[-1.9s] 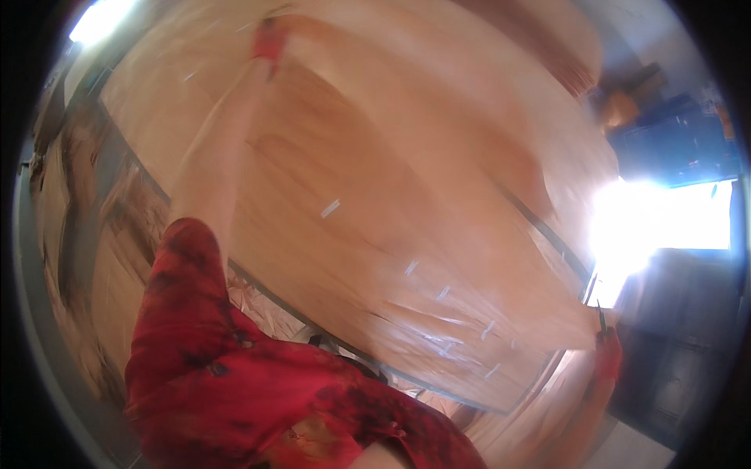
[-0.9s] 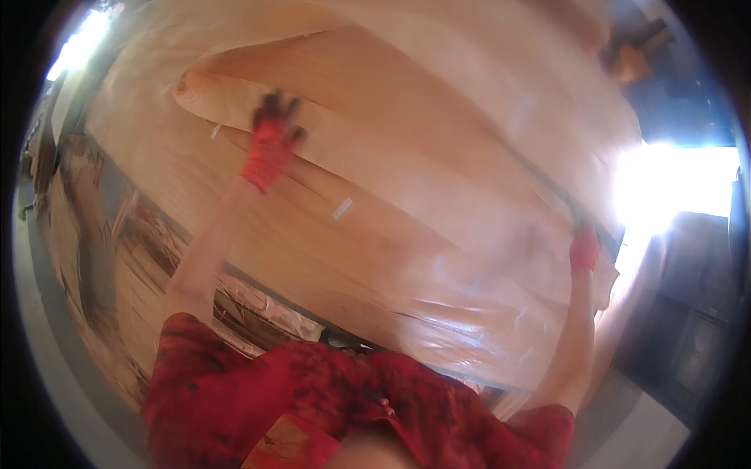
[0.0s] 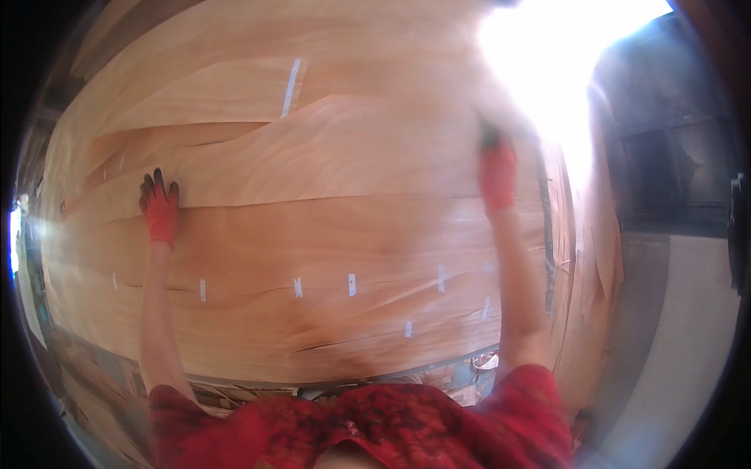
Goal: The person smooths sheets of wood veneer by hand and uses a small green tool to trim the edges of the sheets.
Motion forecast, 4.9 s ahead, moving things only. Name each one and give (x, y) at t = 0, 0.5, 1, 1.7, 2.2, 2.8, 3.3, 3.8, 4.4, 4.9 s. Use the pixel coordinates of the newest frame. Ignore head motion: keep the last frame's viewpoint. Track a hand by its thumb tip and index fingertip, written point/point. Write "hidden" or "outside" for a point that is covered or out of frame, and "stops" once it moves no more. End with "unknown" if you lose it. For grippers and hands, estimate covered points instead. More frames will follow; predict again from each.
green and yellow utility knife: (487, 130) (510, 230) (514, 234) (514, 234) (543, 266) (518, 239) (456, 226) (466, 223) (378, 142) (354, 146)
long tapered veneer sheet: (340, 155) (341, 152) (341, 152) (341, 152) (341, 152) (341, 152) (341, 152) (341, 152) (296, 212) (269, 220)
veneer piece with white-taped end: (229, 94) (229, 94) (229, 94) (229, 94) (229, 94) (196, 137) (183, 109) (206, 79) stops
left hand: (171, 187)/(155, 172) (151, 266)/(136, 259) (152, 267)/(136, 260) (162, 324)/(145, 318) (195, 192)/(198, 171) (173, 168)/(167, 145) (195, 165)/(199, 149) (208, 215)/(198, 189) (212, 226)/(206, 194) (190, 223)/(169, 204)
right hand: (483, 148)/(492, 131) (505, 242)/(515, 226) (509, 245)/(518, 227) (511, 244)/(515, 226) (541, 278)/(544, 259) (513, 252)/(517, 231) (450, 235)/(450, 220) (458, 235)/(462, 216) (381, 153)/(380, 137) (371, 155)/(362, 143)

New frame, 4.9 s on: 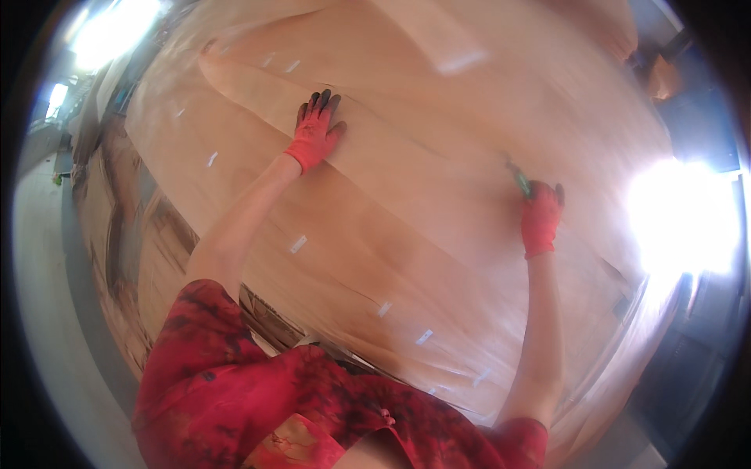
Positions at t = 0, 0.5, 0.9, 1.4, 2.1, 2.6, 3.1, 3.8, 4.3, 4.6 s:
green and yellow utility knife: (522, 182) (530, 183) (549, 195) (532, 163) (631, 297) (638, 305) (643, 314) (622, 330) (604, 342) (627, 362)
long tapered veneer sheet: (405, 178) (480, 185) stops
left hand: (343, 125)/(336, 96) (317, 106)/(308, 85) (331, 84)/(322, 60) (366, 145)/(372, 115) (372, 146)/(378, 118) (375, 138)/(383, 111) unknown
right hand: (528, 198)/(530, 184) (537, 201)/(541, 186) (552, 212)/(556, 198) (546, 184)/(544, 174) (619, 302)/(625, 305) (631, 304)/(639, 305) (640, 315)/(647, 318) unknown

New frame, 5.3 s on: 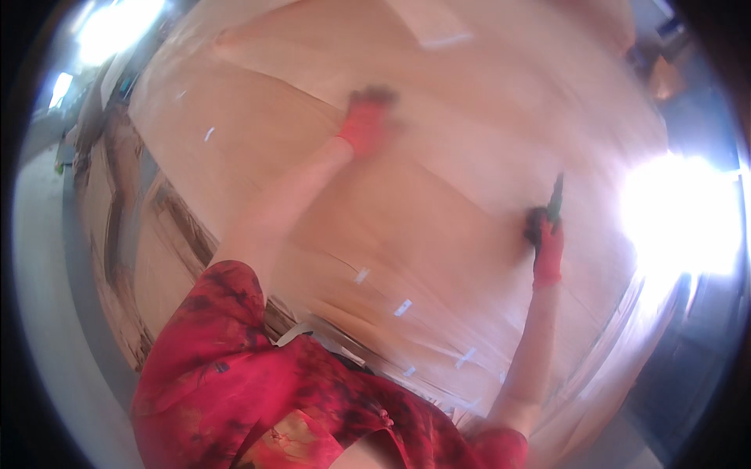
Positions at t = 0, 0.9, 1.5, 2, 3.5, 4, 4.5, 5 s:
green and yellow utility knife: (555, 204) (457, 117) (301, 65) hidden (328, 99) (455, 95) (567, 128) (591, 148)
left hand: (401, 122)/(396, 93) (296, 77)/(300, 66) (288, 72)/(284, 52) (287, 65)/(287, 58) (302, 97)/(289, 77) (242, 85)/(236, 67) (198, 132)/(193, 112) (429, 108)/(432, 89)
right hand: (543, 214)/(542, 209) (448, 133)/(458, 127) (300, 75)/(301, 58) (294, 71)/(301, 60) (365, 106)/(337, 97) (488, 106)/(457, 93) (586, 144)/(565, 122) (602, 172)/(596, 145)

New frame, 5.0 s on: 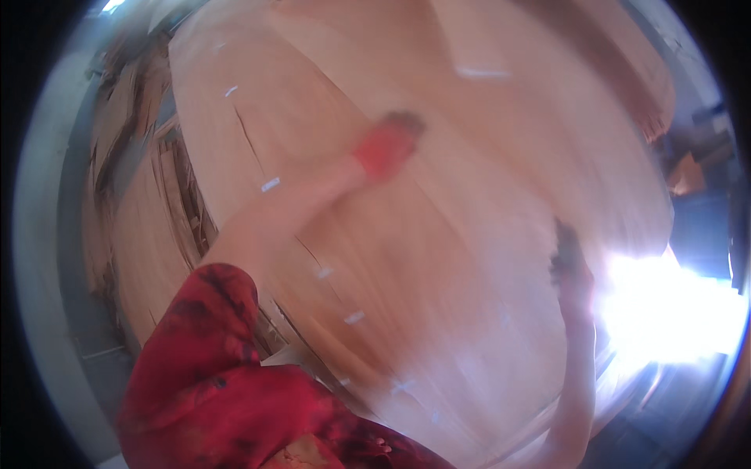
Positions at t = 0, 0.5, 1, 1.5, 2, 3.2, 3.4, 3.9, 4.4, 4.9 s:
green and yellow utility knife: (564, 234) (363, 58) (350, 52) (344, 71) (364, 60) (405, 86) (453, 119) (500, 155) (547, 206) (575, 265)
thin curling veneer strips: hidden hidden hidden (408, 125) (424, 316) stops
left hand: (413, 144)/(423, 126) (401, 141)/(406, 121) (390, 132)/(394, 112) (308, 40)/(320, 38) (351, 65)/(351, 46) (391, 91)/(389, 69) (398, 91)/(396, 68) (480, 143)/(481, 112) (488, 156)/(489, 129) unknown
right hand: (567, 263)/(572, 232) (372, 66)/(357, 54) (361, 54)/(346, 49) (358, 60)/(349, 57) (371, 58)/(358, 53) (418, 100)/(416, 92) (465, 132)/(454, 117) (509, 169)/(497, 149) (555, 229)/(543, 206) (581, 285)/(575, 261)

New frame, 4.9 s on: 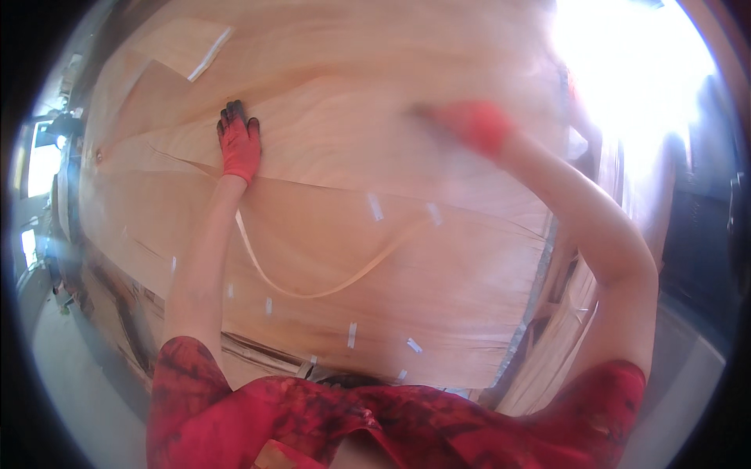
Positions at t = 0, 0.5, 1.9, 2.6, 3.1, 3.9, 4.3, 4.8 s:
green and yellow utility knife: (422, 111) (460, 117) (489, 117) (463, 123) (463, 124) (474, 124) (551, 142) (427, 148)
right hand: (454, 122)/(419, 107) (499, 128)/(458, 111) (505, 126)/(499, 105) (472, 136)/(450, 118) (471, 136)/(450, 119) (496, 135)/(469, 117) (571, 157)/(550, 138) (432, 174)/(404, 151)

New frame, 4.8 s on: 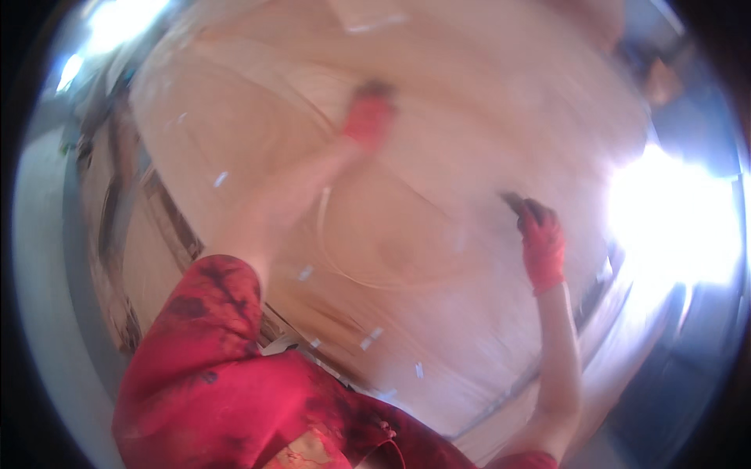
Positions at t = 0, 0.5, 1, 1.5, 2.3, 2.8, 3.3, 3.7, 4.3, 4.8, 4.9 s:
green and yellow utility knife: (515, 204) (488, 212) (486, 200) (483, 201) (479, 182) (476, 171) stops
thin curling veneer strips: (343, 273) (343, 273) (340, 199) (221, 92) (374, 436) (619, 411) (609, 382) (564, 455) hidden hidden hidden
left hand: (386, 103)/(385, 82) (315, 65)/(312, 46) (220, 64)/(214, 62) (179, 26)/(173, 17) unknown
right hand: (529, 223)/(523, 197) (468, 217)/(464, 194) (462, 195)/(457, 174) (464, 203)/(460, 178) outside unknown

